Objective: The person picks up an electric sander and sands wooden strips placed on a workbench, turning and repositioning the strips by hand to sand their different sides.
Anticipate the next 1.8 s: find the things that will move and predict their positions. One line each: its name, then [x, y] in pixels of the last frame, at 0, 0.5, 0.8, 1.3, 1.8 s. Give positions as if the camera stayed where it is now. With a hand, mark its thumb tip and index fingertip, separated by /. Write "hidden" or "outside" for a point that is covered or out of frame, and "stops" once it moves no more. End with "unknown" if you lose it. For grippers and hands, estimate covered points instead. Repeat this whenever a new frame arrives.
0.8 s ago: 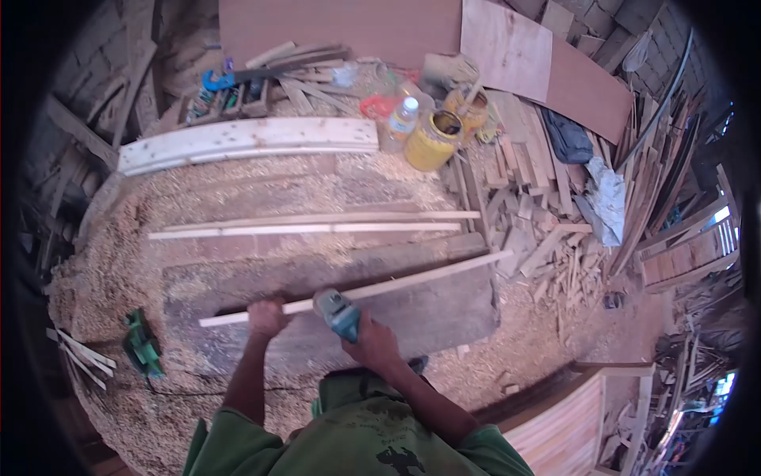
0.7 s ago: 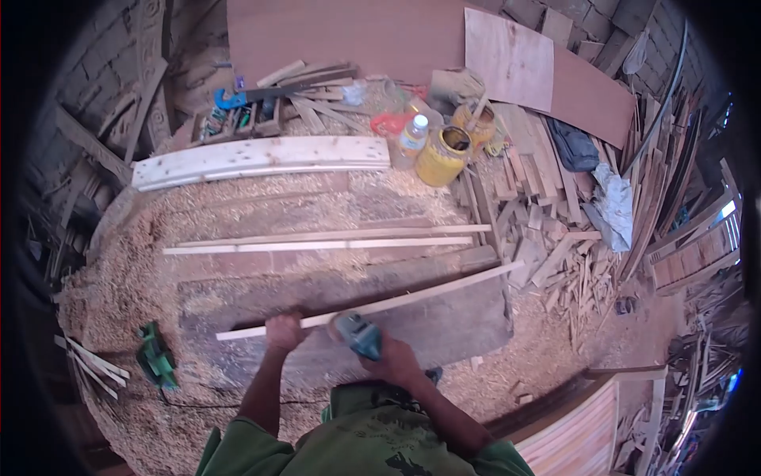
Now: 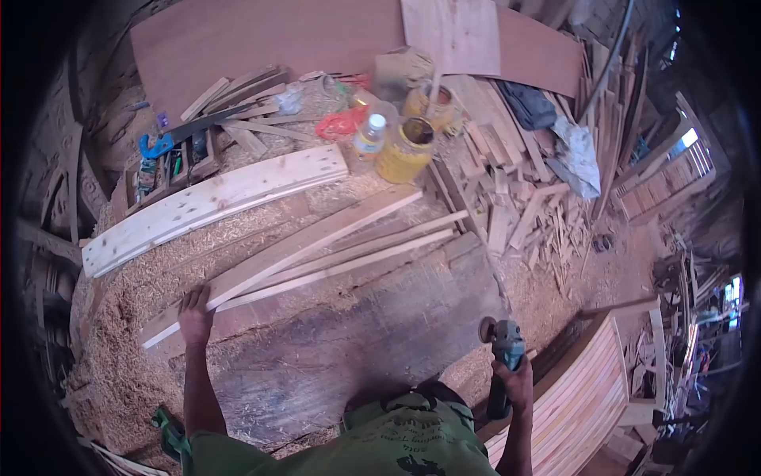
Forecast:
teal electric sander: [507, 352] [474, 346] [475, 359] [507, 370] [489, 362]
pale knotty wooden plank: [212, 196] [208, 196] [217, 207] [289, 301] [391, 340]
left hand: [215, 309]/[208, 291] [178, 234]/[159, 195] [180, 251]/[167, 210] [227, 366]/[205, 329] [363, 353]/[357, 343]
right hand: [497, 366]/[506, 354] [467, 357]/[474, 346] [468, 369]/[477, 358] [499, 378]/[505, 369] [478, 375]/[494, 361]

